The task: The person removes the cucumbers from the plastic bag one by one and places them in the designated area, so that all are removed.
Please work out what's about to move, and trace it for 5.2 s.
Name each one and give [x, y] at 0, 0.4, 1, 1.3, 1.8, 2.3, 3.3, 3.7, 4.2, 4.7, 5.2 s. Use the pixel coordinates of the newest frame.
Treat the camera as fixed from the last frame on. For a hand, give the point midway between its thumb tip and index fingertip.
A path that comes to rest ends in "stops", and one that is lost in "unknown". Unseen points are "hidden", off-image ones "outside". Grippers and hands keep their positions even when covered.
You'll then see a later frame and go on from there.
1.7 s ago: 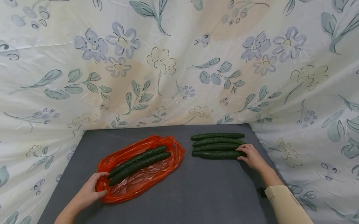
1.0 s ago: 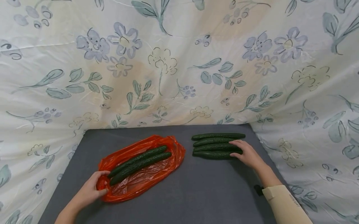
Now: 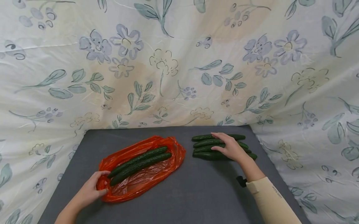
long green cucumber: [141, 166] [141, 166] [141, 166] [141, 166] [141, 166] [141, 167] [139, 163] [142, 158] [152, 150] [170, 143] [188, 143]
right hand: [212, 142] [199, 141] [179, 148] [171, 150] [157, 155] [158, 160] [158, 156] [164, 152] [175, 146] [192, 142] [208, 144]

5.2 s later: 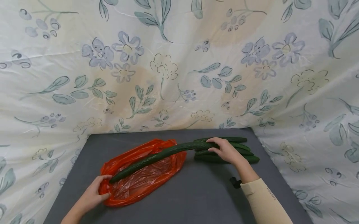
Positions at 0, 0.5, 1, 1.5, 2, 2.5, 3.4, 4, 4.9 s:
long green cucumber: [188, 146] [207, 150] [219, 159] [226, 165] stops
right hand: [209, 147] [228, 151] [241, 162] [247, 167] [245, 167] [240, 160] [207, 142] [191, 140] [155, 152]

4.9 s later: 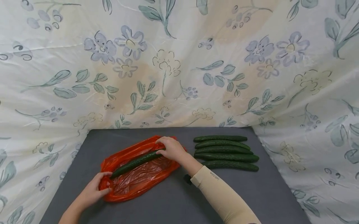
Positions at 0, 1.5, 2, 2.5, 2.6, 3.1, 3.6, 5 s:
long green cucumber: [140, 161] [137, 159] [139, 154] [151, 151] [154, 150] [171, 150] [192, 154] [225, 172]
right hand: [156, 149] [154, 152] [159, 146] [172, 145] [175, 145] [191, 147] [212, 154] [244, 174]

